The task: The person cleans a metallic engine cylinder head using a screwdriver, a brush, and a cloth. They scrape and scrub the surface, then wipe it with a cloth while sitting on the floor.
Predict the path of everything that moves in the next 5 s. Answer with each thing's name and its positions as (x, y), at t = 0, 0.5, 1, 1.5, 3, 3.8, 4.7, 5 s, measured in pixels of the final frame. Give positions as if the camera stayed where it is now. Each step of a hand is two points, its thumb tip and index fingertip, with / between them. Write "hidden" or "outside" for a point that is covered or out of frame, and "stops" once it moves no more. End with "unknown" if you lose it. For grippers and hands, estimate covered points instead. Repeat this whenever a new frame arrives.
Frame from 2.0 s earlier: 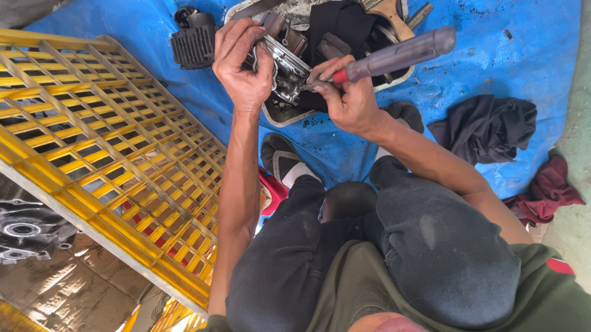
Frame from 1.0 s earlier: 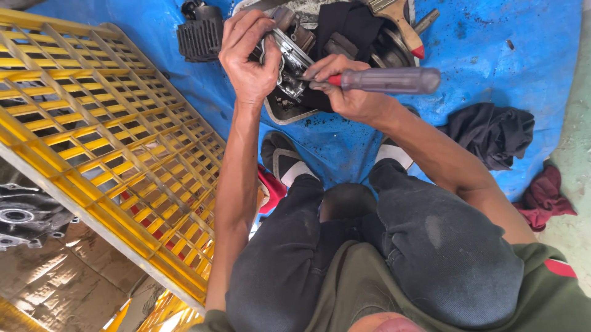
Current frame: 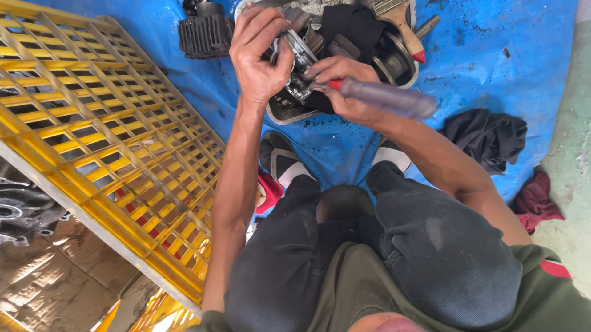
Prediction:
screwdriver with translucent purple handle: (368, 92) (359, 72) (354, 89) (340, 91) (356, 91) (381, 33) (357, 54) (361, 50)
left hand: (284, 42)/(285, 26) (285, 44)/(285, 28) (290, 43)/(289, 24) (295, 42)/(294, 26) (277, 34)/(276, 17) (273, 27)/(278, 13) (270, 23)/(272, 12) (269, 23)/(273, 10)
right hand: (317, 86)/(323, 79) (314, 83)/(321, 72) (320, 79)/(318, 74) (311, 84)/(315, 75) (307, 80)/(314, 72) (310, 52)/(324, 42) (298, 53)/(308, 48) (302, 53)/(310, 47)

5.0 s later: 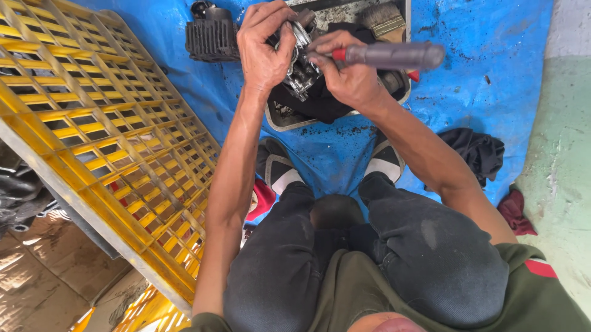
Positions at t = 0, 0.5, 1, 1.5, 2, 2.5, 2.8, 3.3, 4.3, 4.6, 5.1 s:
metal engine cylinder head: (299, 54) (298, 54) (299, 55) (303, 61) (308, 62) (309, 61) (310, 60) (304, 61) (312, 65) (309, 62) (305, 60)
screwdriver with translucent purple handle: (374, 55) (354, 72) (352, 90) (334, 25) (364, 13) (350, 19) (342, 23) (342, 19) hidden hidden hidden
wooden paintbrush with red tip: (391, 31) (391, 31) (391, 31) (391, 31) hidden hidden hidden (408, 38) (403, 38) (375, 48) (374, 55)
left hand: (286, 26)/(291, 14) (288, 25)/(291, 15) (287, 26)/(292, 16) (295, 33)/(299, 21) (299, 36)/(302, 23) (294, 40)/(298, 27) (297, 40)/(300, 27) (290, 40)/(293, 25) (308, 60)/(312, 33) (299, 53)/(300, 27) (292, 53)/(290, 27)
right hand: (314, 57)/(324, 51) (303, 73)/(313, 64) (327, 82)/(318, 69) (313, 64)/(321, 56) (351, 39)/(356, 27) (378, 41)/(378, 33) (372, 36)/(373, 20) (424, 66)/(429, 49) (390, 40)/(413, 24) (356, 60)/(374, 42) (363, 71)/(368, 54)

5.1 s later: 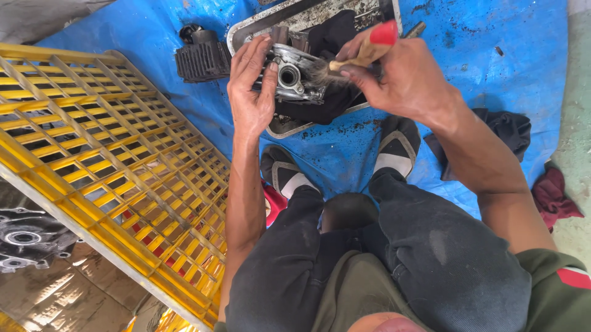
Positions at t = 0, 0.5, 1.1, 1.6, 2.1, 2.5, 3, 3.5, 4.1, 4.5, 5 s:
metal engine cylinder head: (289, 71) (287, 72) (277, 72) (287, 75) (292, 77) (305, 76) (306, 72) (305, 71) (306, 66) (319, 74) (305, 72)
wooden paintbrush with red tip: (354, 59) (349, 43) (363, 45) (331, 58) (311, 66) (319, 51) (322, 53) (322, 67) (352, 50) (352, 49) (395, 46)
left hand: (275, 66)/(268, 41) (270, 68)/(262, 43) (260, 69)/(252, 45) (274, 74)/(269, 49) (281, 71)/(277, 46) (296, 70)/(295, 47) (297, 63)/(294, 38) (297, 63)/(297, 37) (311, 80)/(289, 32) (323, 110)/(325, 37) (285, 86)/(320, 40)
right hand: (348, 74)/(349, 57) (330, 59)/(334, 50) (364, 37)/(363, 29) (322, 72)/(328, 58) (312, 87)/(312, 60) (322, 76)/(330, 48) (325, 78)/(330, 51) (327, 92)/(330, 67) (343, 67)/(344, 49) (343, 73)/(344, 53) (386, 53)/(383, 42)

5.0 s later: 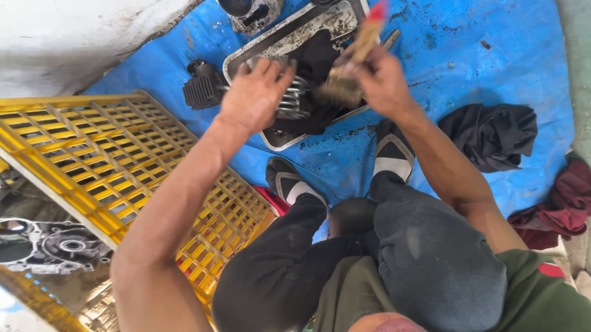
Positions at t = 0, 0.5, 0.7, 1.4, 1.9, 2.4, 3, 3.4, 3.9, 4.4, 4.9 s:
metal engine cylinder head: (282, 90) (203, 26) (196, 27) outside outside outside (163, 4) (159, 6) (175, 33) (177, 42) (182, 52)
wooden paintbrush with red tip: (354, 57) (317, 48) (319, 51) (337, 37) (328, 45) (306, 50) (311, 90) (311, 88) (314, 97) (309, 82) (308, 64)
left hand: (266, 105)/(290, 62) (217, 48)/(240, 5) (207, 53)/(227, 11) (216, 51)/(236, 27) (186, 62)/(216, 44) (180, 65)/(204, 50) (175, 56)/(202, 40) (177, 57)/(196, 44) (161, 81)/(188, 24) (168, 77)/(183, 18) (177, 82)/(173, 26)
right hand: (349, 65)/(346, 56) (301, 60)/(311, 40) (304, 64)/(315, 47) (316, 42)/(334, 28) (291, 53)/(314, 39) (274, 59)/(291, 48) (286, 91)/(297, 87) (288, 84)/(303, 84) (287, 96)/(303, 96) (283, 92)/(293, 83) (289, 85)/(293, 72)

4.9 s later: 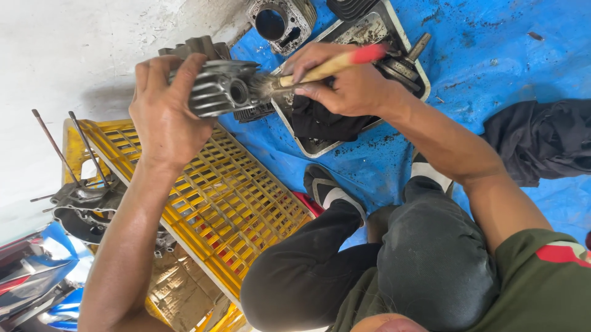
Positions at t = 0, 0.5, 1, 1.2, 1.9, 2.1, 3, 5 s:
metal engine cylinder head: (211, 79) (216, 79) (221, 73) (225, 77) (254, 73) (257, 98) (293, 117) (300, 114)
wooden paintbrush with red tip: (312, 74) (300, 76) (309, 68) (306, 80) (314, 68) (347, 57) (300, 82) hidden
left hand: (210, 103)/(201, 61) (215, 114)/(225, 80) (221, 103)/(236, 83) (225, 116)/(237, 77) (254, 91)/(228, 65) (262, 114)/(228, 100) (298, 129)/(266, 121) (305, 130)/(272, 114)
right hand: (297, 94)/(298, 83) (298, 97)/(294, 83) (300, 80)/(305, 69) (299, 94)/(304, 87) (304, 82)/(310, 76) (334, 69)/(337, 57) (292, 97)/(295, 85) unknown

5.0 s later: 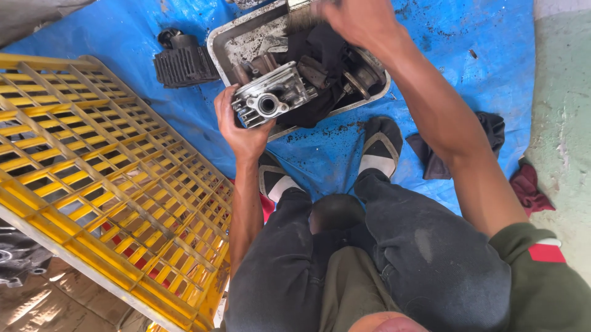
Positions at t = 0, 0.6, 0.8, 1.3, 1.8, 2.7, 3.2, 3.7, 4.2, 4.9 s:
small dark wiping cloth: (319, 44) (310, 53) (301, 54) (305, 50) (304, 51) (311, 49) (311, 46) (309, 48) (311, 46) (308, 53)
left hand: (272, 112)/(236, 86) (272, 109)/(243, 86) (272, 109)/(244, 85) (271, 109)/(248, 81) (270, 109)/(248, 80) (270, 108)/(251, 78) (267, 109)/(246, 76) (271, 111)/(249, 81) stops

